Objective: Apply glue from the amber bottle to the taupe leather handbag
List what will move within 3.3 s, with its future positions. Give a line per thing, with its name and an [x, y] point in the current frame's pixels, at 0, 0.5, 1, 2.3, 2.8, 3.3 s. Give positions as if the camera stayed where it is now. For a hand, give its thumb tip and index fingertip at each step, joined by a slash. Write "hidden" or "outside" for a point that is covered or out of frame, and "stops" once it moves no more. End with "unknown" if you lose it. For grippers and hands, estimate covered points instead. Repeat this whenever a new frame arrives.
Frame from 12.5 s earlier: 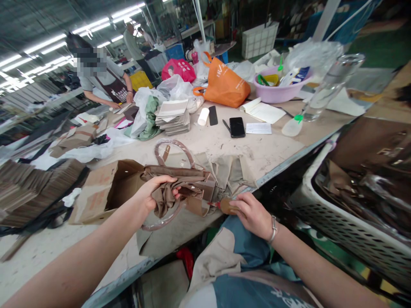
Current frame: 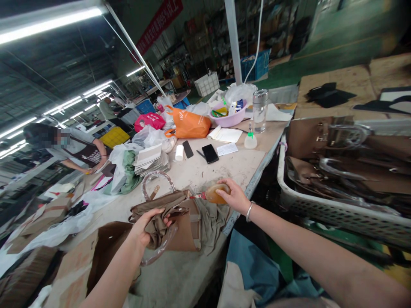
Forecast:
amber glue bottle with red nozzle: [216, 193] [217, 194] [219, 195] [220, 201] stops
right hand: [218, 190]/[218, 185] [219, 191]/[219, 186] [220, 192]/[220, 186] [221, 194]/[224, 191] stops

